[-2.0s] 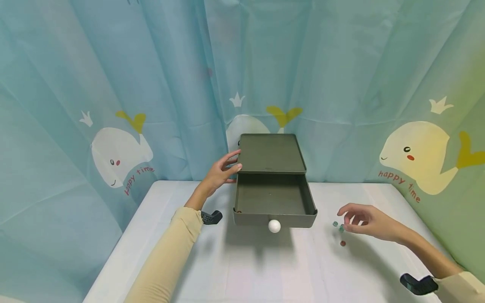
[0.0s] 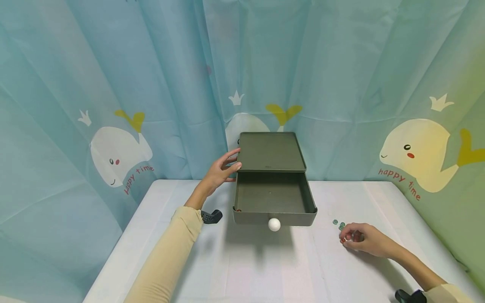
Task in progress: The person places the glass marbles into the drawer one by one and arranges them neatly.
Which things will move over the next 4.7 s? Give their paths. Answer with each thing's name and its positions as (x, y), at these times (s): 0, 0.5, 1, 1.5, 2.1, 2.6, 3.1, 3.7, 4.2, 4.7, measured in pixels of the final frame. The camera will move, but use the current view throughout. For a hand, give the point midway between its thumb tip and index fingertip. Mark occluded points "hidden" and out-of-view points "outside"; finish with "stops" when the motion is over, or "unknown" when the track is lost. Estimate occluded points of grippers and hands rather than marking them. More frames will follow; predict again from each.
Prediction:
red glass marble: (343, 241) (342, 241) (342, 240) (343, 241) (346, 229) (347, 213) (350, 194) (350, 184) (344, 181) (327, 176)
right hand: (345, 243) (344, 243) (344, 243) (346, 242) (346, 232) (347, 216) (350, 198) (352, 190) (345, 187) (329, 181)

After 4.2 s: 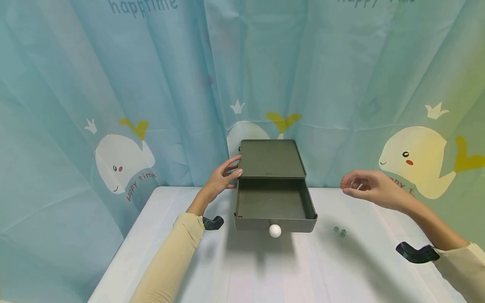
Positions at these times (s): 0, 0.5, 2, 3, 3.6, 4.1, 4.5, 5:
red glass marble: (343, 186) (327, 181) (251, 188) (247, 212) hidden hidden hidden hidden
right hand: (345, 192) (328, 186) (252, 192) (248, 193) (251, 190) (264, 185) (282, 182) (308, 181)

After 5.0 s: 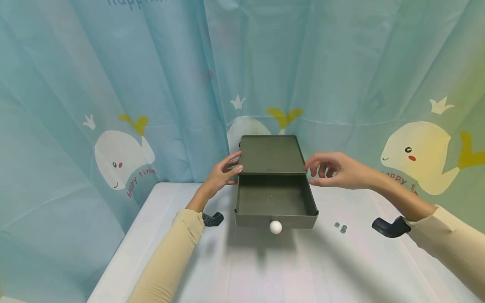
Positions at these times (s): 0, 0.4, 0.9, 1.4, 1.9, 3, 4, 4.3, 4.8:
right hand: (309, 178) (322, 184) (336, 197) (342, 206) (345, 216) (345, 229) stops

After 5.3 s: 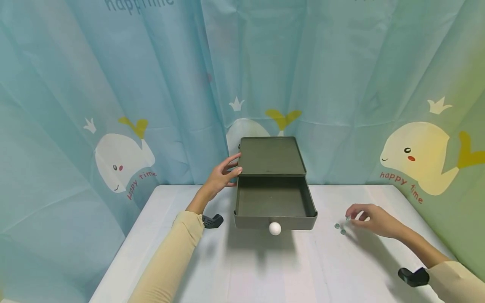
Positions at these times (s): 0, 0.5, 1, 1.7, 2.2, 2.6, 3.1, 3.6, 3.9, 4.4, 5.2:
green glass marble: (348, 218) (349, 204) (352, 194) (363, 175) (359, 173) (346, 170) (320, 168) (288, 167) (272, 169) (252, 176) (247, 181)
right hand: (349, 222) (350, 208) (353, 198) (364, 179) (361, 178) (349, 175) (322, 172) (291, 171) (274, 173) (254, 180) (249, 185)

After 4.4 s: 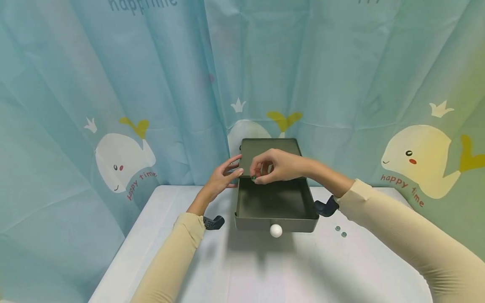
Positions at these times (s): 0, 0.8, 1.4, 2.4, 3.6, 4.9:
green glass marble: (253, 178) (248, 182) (247, 210) hidden hidden hidden
right hand: (255, 181) (250, 186) (248, 185) (266, 178) (317, 178) (346, 212)

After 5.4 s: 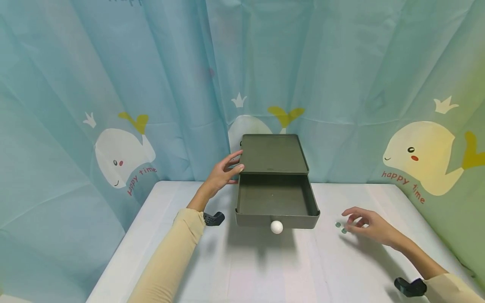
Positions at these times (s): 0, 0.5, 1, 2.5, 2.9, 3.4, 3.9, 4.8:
green glass marble: (344, 231) (344, 231) (344, 231) (345, 231) (346, 229) (349, 216) (351, 195) (352, 170)
right hand: (346, 223) (345, 230) (345, 233) (345, 233) (346, 233) (350, 220) (352, 199) (353, 175)

